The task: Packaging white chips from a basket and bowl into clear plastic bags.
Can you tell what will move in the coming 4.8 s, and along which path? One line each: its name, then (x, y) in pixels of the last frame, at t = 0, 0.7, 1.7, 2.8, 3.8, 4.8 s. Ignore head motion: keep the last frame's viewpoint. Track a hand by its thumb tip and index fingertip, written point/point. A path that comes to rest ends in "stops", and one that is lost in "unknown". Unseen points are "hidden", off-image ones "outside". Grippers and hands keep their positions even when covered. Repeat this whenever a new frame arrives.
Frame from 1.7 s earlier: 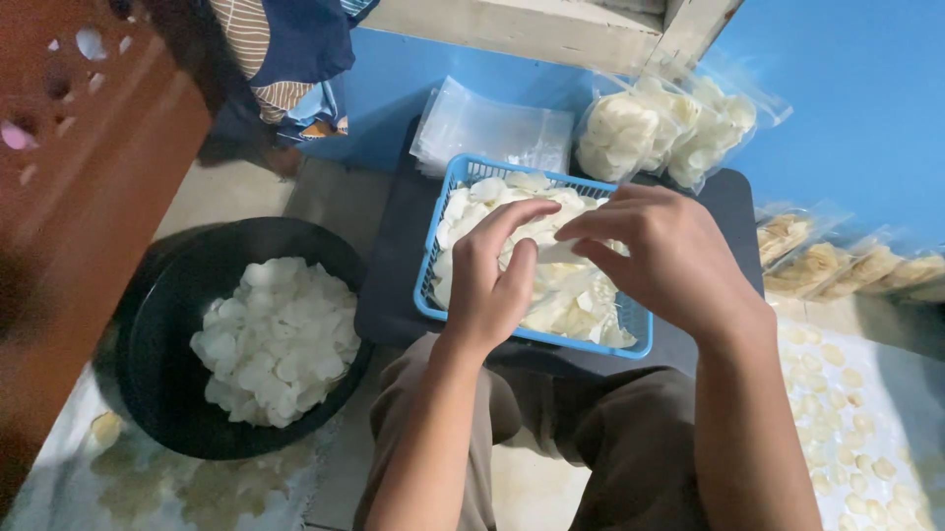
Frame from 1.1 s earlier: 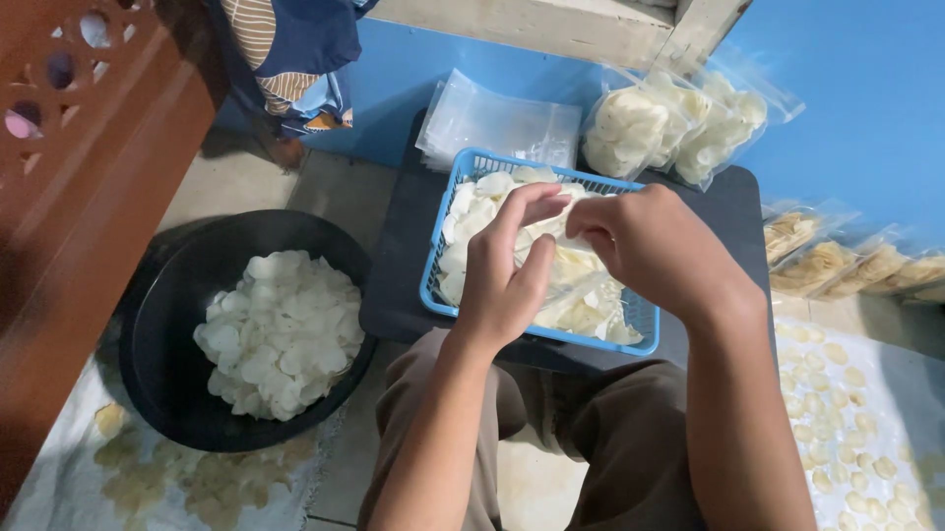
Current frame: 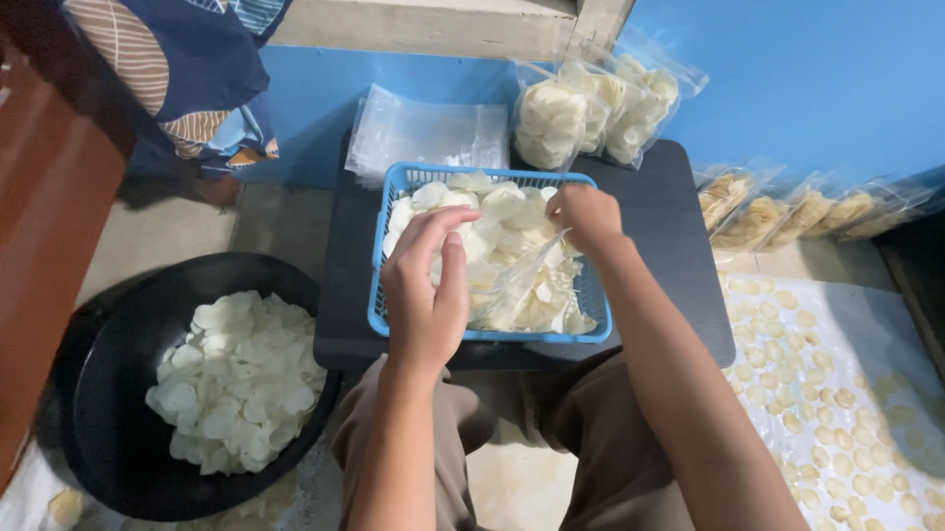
clear zip bag of white chips: (505, 265) (490, 266) (486, 227) (529, 168) (507, 166) (511, 176)
left hand: (450, 234)/(485, 213) (445, 244)/(480, 203) (486, 238)/(443, 206) (464, 215)/(470, 202) (460, 224)/(456, 196) (440, 217)/(442, 180)
right hand: (560, 221)/(552, 220) (521, 222)/(513, 212) (543, 191)/(547, 182) (589, 174)/(608, 173) (596, 169)/(564, 206) (598, 181)/(566, 173)

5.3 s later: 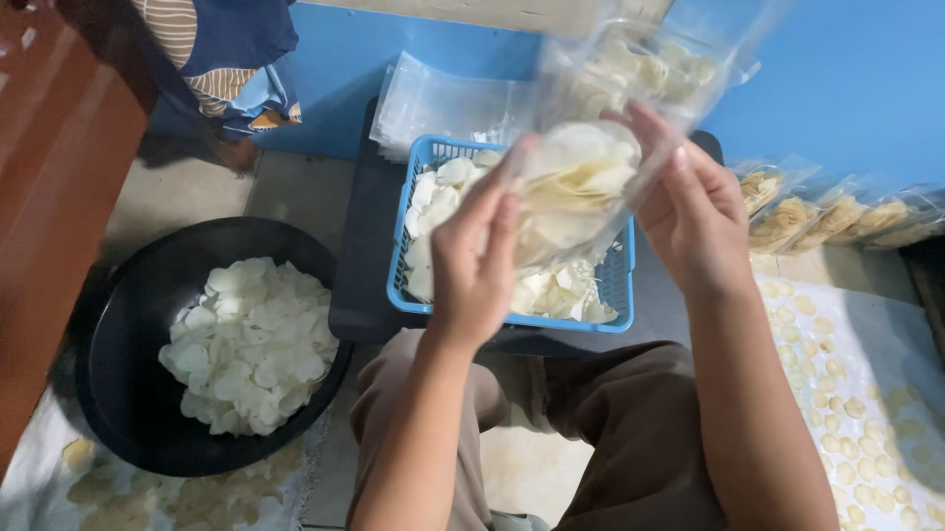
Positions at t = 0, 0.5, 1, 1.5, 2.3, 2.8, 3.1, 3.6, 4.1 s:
clear zip bag of white chips: (583, 170) (604, 168) (552, 173) (568, 200) (552, 216) (527, 215) (519, 231) (517, 239) (534, 232)
left hand: (518, 194)/(525, 144) (551, 201)/(562, 151) (487, 182)/(480, 129) (528, 204)/(558, 177) (520, 211)/(561, 179) (488, 193)/(469, 142) (517, 198)/(508, 173) (482, 214)/(506, 199) (506, 235)/(525, 190)
right hand: (670, 152)/(639, 108) (642, 155)/(616, 118) (645, 153)/(616, 131) (642, 172)/(628, 184) (608, 203)/(573, 136) (595, 210)/(574, 186) (580, 216)/(565, 211) (542, 237)/(560, 219) (594, 202)/(582, 183)

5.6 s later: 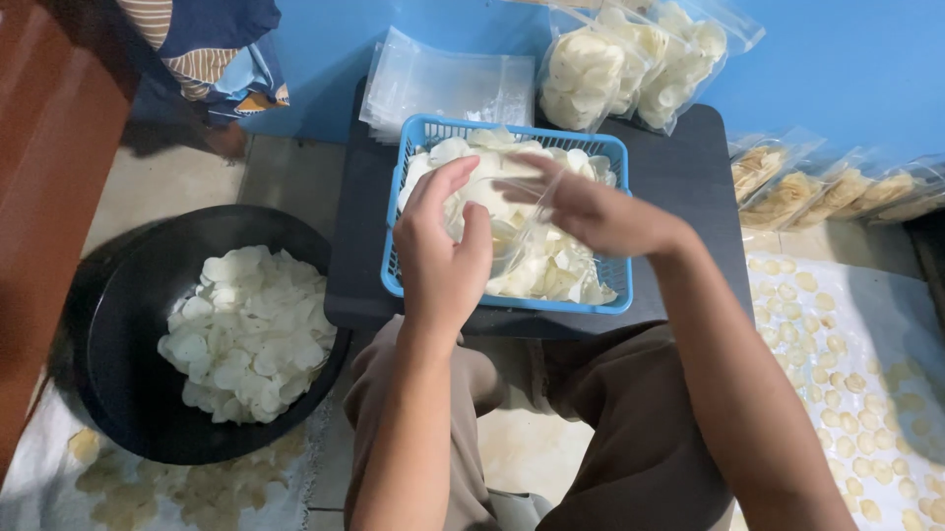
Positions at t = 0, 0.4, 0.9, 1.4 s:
clear zip bag of white chips: (505, 218) (527, 221) stops
white chip: hidden hidden (582, 154) (570, 177)
left hand: (469, 207)/(479, 156) (485, 218)/(519, 166) (488, 217)/(525, 168) (500, 224)/(520, 178)
right hand: (571, 216)/(514, 158) (559, 204)/(558, 189) (586, 169)/(599, 145) (591, 175)/(578, 181)

